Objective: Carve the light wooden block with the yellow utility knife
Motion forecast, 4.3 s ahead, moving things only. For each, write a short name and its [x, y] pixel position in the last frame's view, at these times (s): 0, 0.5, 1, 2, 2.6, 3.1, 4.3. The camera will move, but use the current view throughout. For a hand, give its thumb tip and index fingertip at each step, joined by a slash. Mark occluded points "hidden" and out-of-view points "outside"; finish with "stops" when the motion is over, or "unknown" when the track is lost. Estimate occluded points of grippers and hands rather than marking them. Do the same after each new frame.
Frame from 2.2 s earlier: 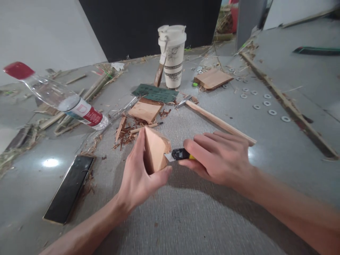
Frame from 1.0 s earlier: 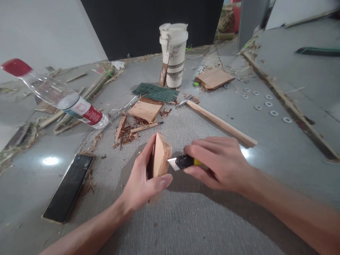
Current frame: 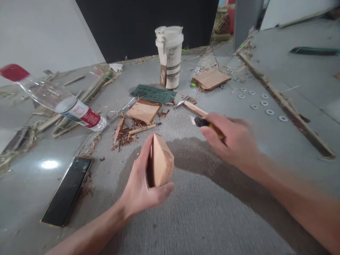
light wooden block: [161, 161] [157, 154] [162, 160] [155, 150] [155, 149] [157, 161] [156, 164]
yellow and black utility knife: [208, 125] [190, 161] [187, 167] [197, 138] [200, 135] [192, 148] [182, 160]
left hand: [176, 183]/[157, 134] [169, 171]/[152, 131] [170, 180]/[159, 134] [171, 171]/[143, 127] [164, 153]/[149, 150] [161, 160]/[161, 149] [161, 168]/[163, 142]
right hand: [202, 127]/[205, 130] [184, 167]/[192, 161] [182, 176]/[189, 162] [190, 141]/[191, 140] [194, 139]/[192, 137] [186, 153]/[187, 149] [176, 167]/[185, 164]

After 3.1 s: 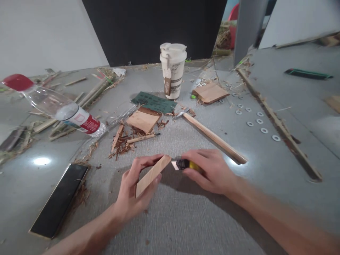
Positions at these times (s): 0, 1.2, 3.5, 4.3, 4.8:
yellow and black utility knife: [188, 164] [178, 177] stops
left hand: [157, 175]/[158, 164] [156, 182]/[160, 158] [159, 182]/[161, 160] [159, 182]/[164, 164] [159, 182]/[164, 168]
right hand: [182, 171]/[183, 165] [171, 186]/[180, 180] [170, 187]/[178, 183] [169, 186]/[178, 180] [170, 185]/[179, 179]

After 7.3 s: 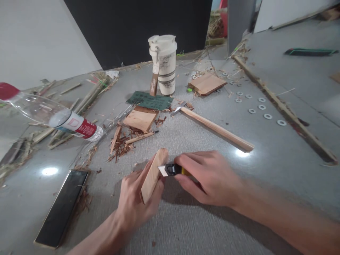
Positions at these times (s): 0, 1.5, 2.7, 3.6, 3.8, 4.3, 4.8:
light wooden block: [154, 175] [157, 181] [155, 178] [158, 182] stops
yellow and black utility knife: [178, 169] [190, 163] [187, 167] [190, 160] [189, 163] [188, 163] [187, 161]
left hand: [159, 179]/[162, 159] [163, 181]/[166, 165] [155, 177]/[160, 163] [157, 179]/[163, 159] [158, 179]/[163, 160] [156, 182]/[164, 164] [158, 178]/[162, 158]
right hand: [175, 175]/[183, 175] [186, 167]/[190, 166] [184, 173]/[191, 172] [186, 164]/[189, 162] [186, 169]/[192, 167] [184, 169]/[192, 168] [183, 168]/[189, 166]

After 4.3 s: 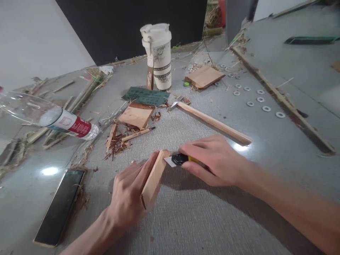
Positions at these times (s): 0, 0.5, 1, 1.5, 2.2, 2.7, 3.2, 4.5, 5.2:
light wooden block: [154, 178] [153, 177] [151, 172] [138, 193] [140, 193] [139, 197] [133, 197] [138, 199] [137, 167]
yellow and black utility knife: [185, 159] [184, 156] [192, 143] [191, 148] [187, 150] [186, 151] [186, 148] [185, 150] [190, 149]
left hand: [153, 178]/[160, 161] [155, 175]/[158, 155] [158, 172]/[164, 162] [117, 156]/[135, 177] [121, 157]/[137, 177] [128, 152]/[145, 171] [130, 146]/[143, 169] [124, 148]/[142, 173] [106, 145]/[131, 154]
right hand: [181, 165]/[188, 163] [179, 164]/[186, 162] [189, 146]/[188, 144] [187, 152]/[187, 151] [183, 155]/[183, 153] [182, 155]/[182, 153] [182, 153]/[182, 150] [181, 155]/[182, 152] [185, 154]/[185, 152]

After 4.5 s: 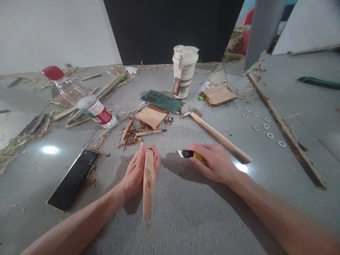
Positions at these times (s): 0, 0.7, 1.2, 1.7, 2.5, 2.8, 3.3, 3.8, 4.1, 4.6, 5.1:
light wooden block: [149, 184] [150, 159] [161, 167] [167, 166] [161, 153] [161, 153] [160, 150] [159, 149] [159, 148] [164, 162] [157, 152]
yellow and black utility knife: [192, 154] [196, 155] [195, 154] [188, 160] [184, 162] [182, 161] [183, 162] [185, 157] [186, 154] [224, 128] [183, 160]
left hand: [146, 141]/[153, 165] [131, 135]/[144, 148] [159, 183]/[153, 176] [177, 206]/[167, 148] [164, 163]/[153, 134] [165, 163]/[152, 132] [165, 165]/[153, 133] [166, 163]/[154, 137] [164, 161]/[153, 138] [165, 175]/[155, 152] [164, 164]/[150, 143]
right hand: [188, 158]/[187, 156] [192, 158]/[191, 156] [182, 154]/[187, 161] [176, 153]/[173, 152] [180, 163]/[183, 162] [180, 164]/[181, 162] [180, 165]/[183, 159] [183, 159]/[185, 154] [184, 156]/[186, 153] [217, 130]/[217, 130] [181, 162]/[181, 160]

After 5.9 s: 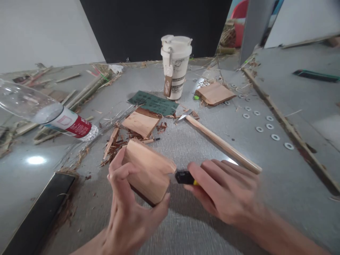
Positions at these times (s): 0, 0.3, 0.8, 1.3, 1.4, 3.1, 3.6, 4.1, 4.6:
light wooden block: [149, 172] [146, 173] [149, 190] [147, 171] [148, 170] [151, 172] [153, 181] [156, 192] [159, 204]
yellow and black utility knife: [190, 178] [188, 178] [246, 123] [185, 183] [185, 183] [189, 180] [188, 176] [192, 179] [249, 135]
left hand: [158, 189]/[140, 176] [156, 187]/[138, 178] [154, 194]/[140, 184] [160, 186]/[138, 165] [161, 187]/[139, 166] [169, 191]/[143, 177] unknown
right hand: [188, 184]/[189, 172] [186, 183]/[188, 171] [227, 132]/[228, 132] [181, 190]/[183, 182] [181, 189]/[182, 181] [184, 186]/[189, 175] [183, 182]/[189, 176] [187, 183]/[192, 176] [230, 143]/[228, 143]

